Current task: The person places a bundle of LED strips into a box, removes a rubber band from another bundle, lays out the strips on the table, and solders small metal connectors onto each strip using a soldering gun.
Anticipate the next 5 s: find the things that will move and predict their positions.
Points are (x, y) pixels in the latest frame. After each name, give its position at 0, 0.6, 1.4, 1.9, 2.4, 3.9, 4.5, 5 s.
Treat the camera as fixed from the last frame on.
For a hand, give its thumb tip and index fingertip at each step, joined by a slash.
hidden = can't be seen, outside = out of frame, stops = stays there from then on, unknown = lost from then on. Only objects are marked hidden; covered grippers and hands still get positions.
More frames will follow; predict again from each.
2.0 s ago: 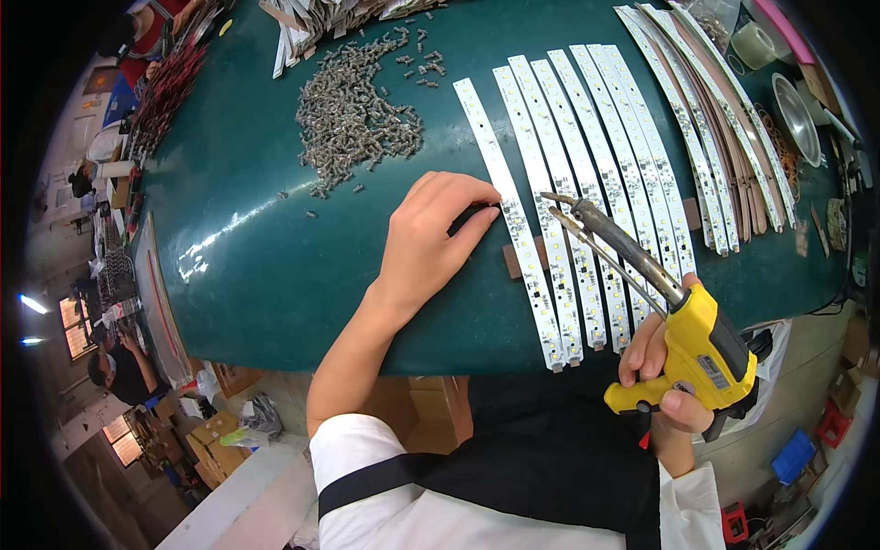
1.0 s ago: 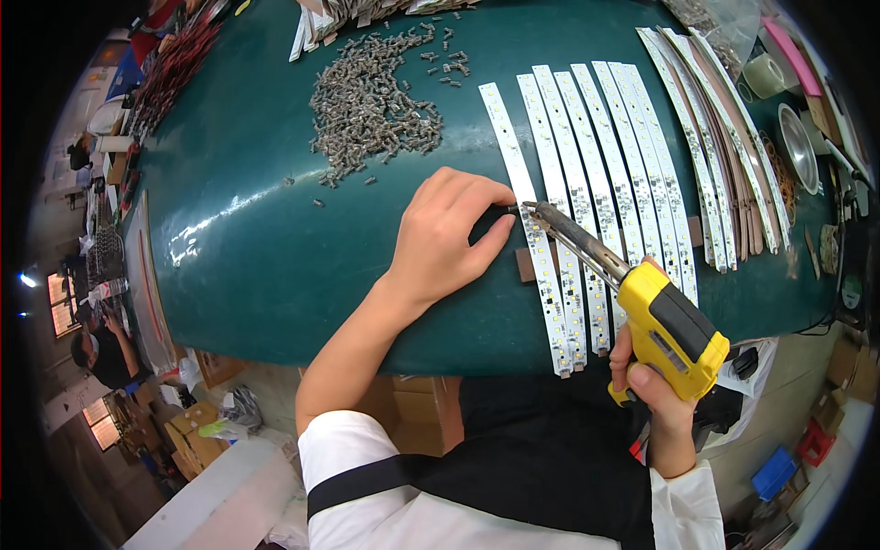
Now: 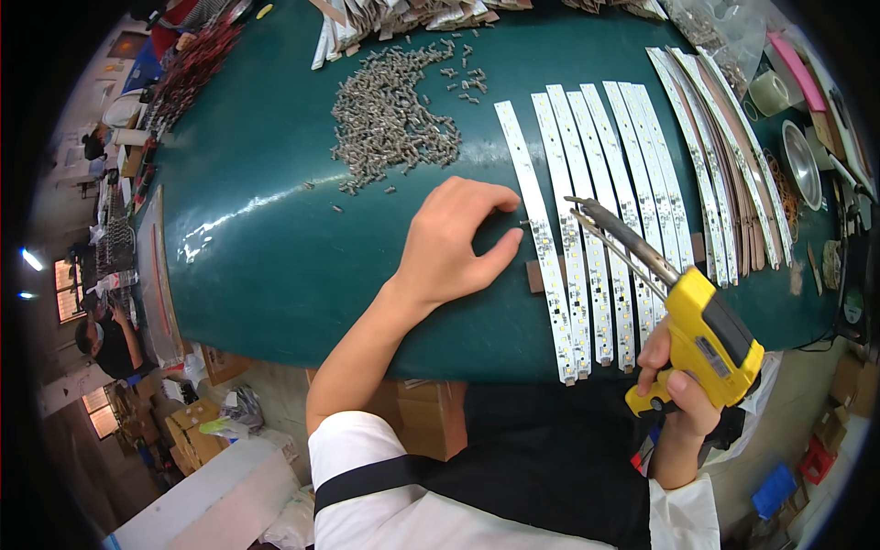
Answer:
yellow soldering gun: (694, 311) (736, 328) (712, 331) (709, 328) (707, 323) (764, 318) (790, 315) (791, 311)
white LED strip: (540, 231) (540, 231) (540, 231) (540, 231) (540, 231) (540, 231) (535, 211) (273, 217)
white LED strip: (568, 224) (568, 224) (568, 224) (568, 224) (568, 224) (568, 224) (575, 210) (290, 211)
white LED strip: (588, 220) (588, 220) (588, 220) (588, 220) (588, 220) (588, 220) (606, 211) (613, 221)
left hand: (506, 223)/(512, 206) (423, 99)/(418, 90) (538, 215)/(545, 202) (540, 217)/(543, 205) (539, 222)/(544, 213) (540, 232)/(548, 206) (556, 303)/(508, 258) (320, 262)/(278, 246)
right hand: (674, 376)/(664, 306) (714, 389)/(711, 316) (693, 389)/(687, 313) (687, 390)/(680, 312) (685, 385)/(682, 314) (748, 373)/(742, 306) (770, 367)/(772, 299) (769, 356)/(771, 302)

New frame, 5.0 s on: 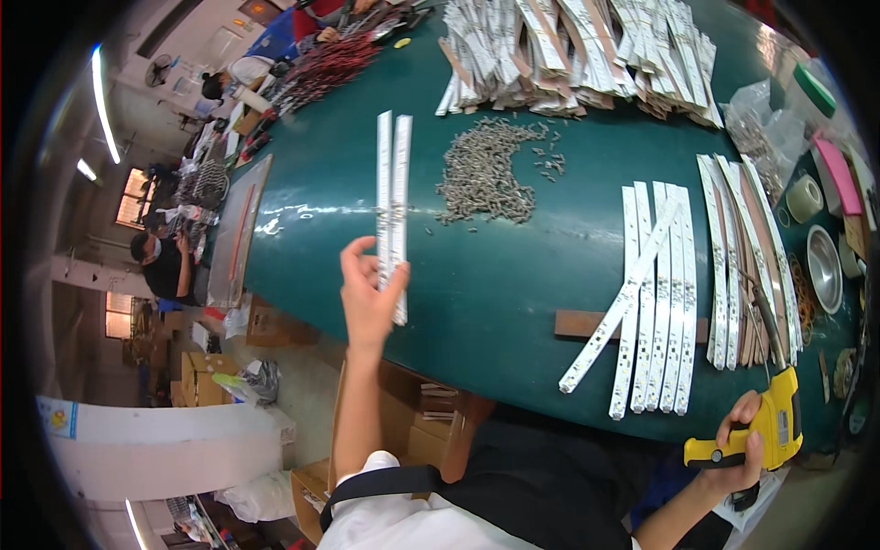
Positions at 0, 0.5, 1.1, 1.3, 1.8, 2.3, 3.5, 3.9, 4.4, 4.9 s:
yellow soldering gun: (781, 396) (784, 390) (777, 398) (775, 396) (773, 407) (723, 394) (677, 366) (674, 362) (684, 362) (691, 371)
white LED strip: (384, 217) (349, 223) (350, 230) stops
white LED strip: (399, 217) (355, 225) (378, 226) stops
white LED strip: (631, 289) (631, 289) (631, 289) (631, 289) (607, 295) stops
left hand: (404, 266)/(374, 242) (355, 247)/(338, 235) (409, 206)/(409, 201) (515, 235)/(518, 226) (592, 316)/(599, 311) (582, 274)/(580, 265) (588, 283)/(592, 274) stops
right hand: (752, 435)/(765, 388) (755, 424)/(764, 384) (750, 436)/(762, 391) (747, 439)/(762, 384) (747, 445)/(774, 383) (696, 444)/(704, 382) (647, 409)/(673, 353) (650, 408)/(674, 347) (657, 407)/(682, 350) (660, 415)/(687, 358)

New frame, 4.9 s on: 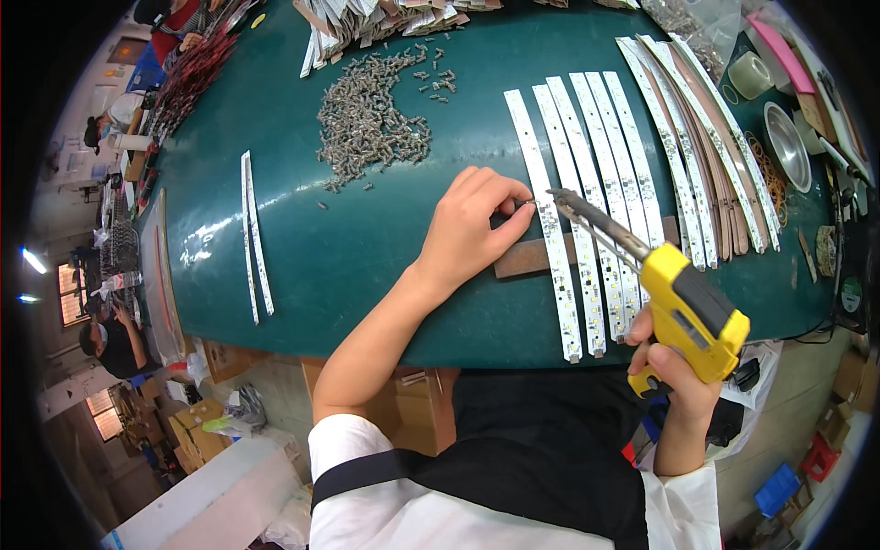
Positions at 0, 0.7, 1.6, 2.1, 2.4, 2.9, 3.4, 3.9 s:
yellow soldering gun: (674, 286) (759, 302) (773, 288) (776, 293) (767, 293) (755, 298) (703, 303) (684, 297)
white LED strip: (550, 217) (547, 218) (254, 219) stops
white LED strip: (577, 212) (577, 212) (577, 212) (577, 212) (577, 212) (577, 212) (561, 220) (564, 221)
small metal connector: hidden hidden (321, 210) (321, 210) (321, 210) (415, 201) (546, 201) (548, 207)
left hand: (522, 209)/(523, 200) (561, 300)/(537, 307) (251, 259)/(255, 277) (243, 256)/(242, 280) (312, 219)/(309, 205) (538, 215)/(544, 203) (535, 205)/(538, 192) (534, 207)/(542, 200)
right hand: (651, 346)/(664, 271) (734, 361)/(735, 294) (747, 337)/(754, 281) (751, 346)/(757, 289) (743, 346)/(749, 282) (730, 354)/(731, 289) (679, 362)/(689, 284) (660, 358)/(673, 274)

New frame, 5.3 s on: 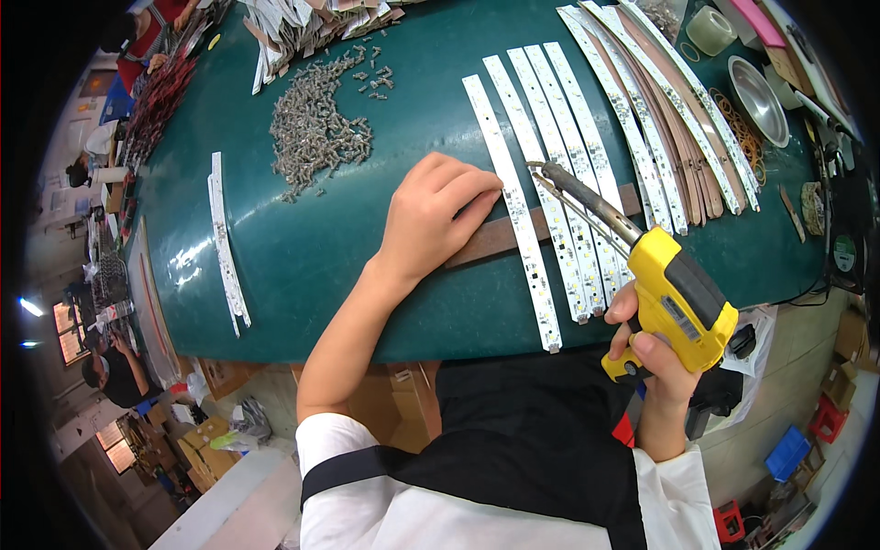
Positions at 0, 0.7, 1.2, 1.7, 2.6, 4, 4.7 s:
yellow soldering gun: (663, 271) (646, 271) (664, 221) (627, 194) (638, 208) (674, 271) (741, 258)
white LED strip: (516, 202) (516, 202) (516, 207) (510, 200) (516, 202) (518, 208) (487, 193)
small metal connector: (500, 190) (499, 191) (498, 197) (495, 197) (499, 193) (498, 193) (466, 174)
left hand: (488, 193)/(491, 183) (491, 194)/(491, 182) (489, 201)/(490, 193) (483, 205)/(477, 196) (487, 197)/(489, 187) (485, 199)/(483, 187) (498, 268)/(500, 280)
right hand: (639, 339)/(647, 259) (628, 339)/(638, 250) (657, 293)/(626, 210) (606, 251)/(593, 184) (615, 280)/(601, 200) (650, 342)/(661, 262) (718, 328)/(717, 247)

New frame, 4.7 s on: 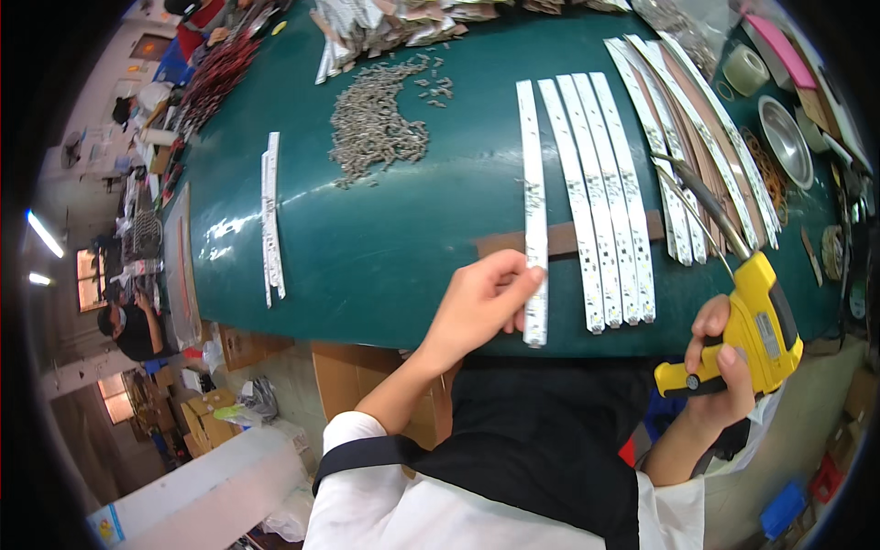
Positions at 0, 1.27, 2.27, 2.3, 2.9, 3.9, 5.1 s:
yellow soldering gun: (755, 289) (768, 297) (722, 292) (718, 289) (664, 273) (637, 274) (703, 274)
white LED strip: (536, 203) (281, 209) stops
small metal connector: hidden (448, 178) (524, 183) (521, 183) (525, 198) (520, 203) (516, 203)
left hand: (536, 273)/(536, 285) (446, 183)/(444, 175) (512, 187)/(514, 177) (509, 189)/(512, 178) (517, 203)/(516, 195) (517, 210)/(518, 200) (450, 116)/(453, 110)
right hand: (727, 351)/(735, 279) (744, 355)/(749, 288) (698, 356)/(693, 277) (694, 353)/(688, 275) (645, 337)/(647, 270) (620, 331)/(629, 253) (681, 335)/(692, 264)

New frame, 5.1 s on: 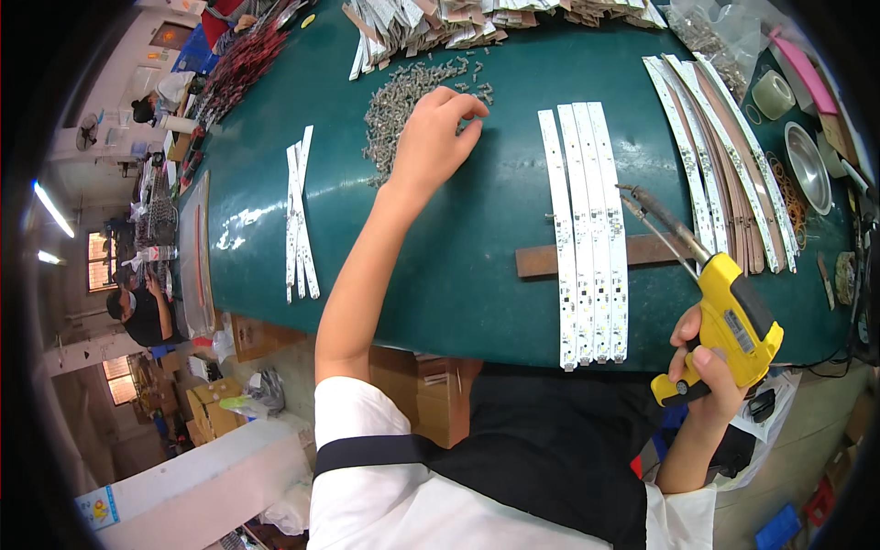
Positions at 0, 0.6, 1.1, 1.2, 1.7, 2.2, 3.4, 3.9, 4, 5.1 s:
yellow soldering gun: (723, 291) (706, 298) (700, 297) (699, 297) (699, 299) (688, 293) (740, 284) (751, 286) stops
white LED strip: (582, 224) (582, 224) (582, 224) (582, 224) (582, 224) (582, 224) (578, 225) (578, 224) (578, 224) (565, 237)
small metal connector: hidden (551, 189) (559, 200) (561, 200) (562, 202) (567, 205) (562, 207) (559, 208) (559, 208) hidden
small metal connector: hidden hidden hidden hidden hidden hidden hidden hidden (461, 100) (582, 206)
left hand: (476, 122)/(480, 116) (558, 192)/(554, 183) (561, 204)/(557, 199) (562, 202)/(555, 197) (562, 204)/(552, 199) (564, 205)/(555, 201) (554, 211)/(554, 196) (453, 103)/(453, 93) (456, 103)/(456, 93) (572, 208)/(571, 201)
right hand: (701, 350)/(713, 281) (685, 353)/(696, 289) (678, 356)/(690, 287) (677, 357)/(690, 288) (675, 359)/(688, 290) (667, 351)/(683, 285) (722, 340)/(725, 272) (739, 335)/(736, 268) (740, 336)/(737, 269) (734, 332)/(728, 264)

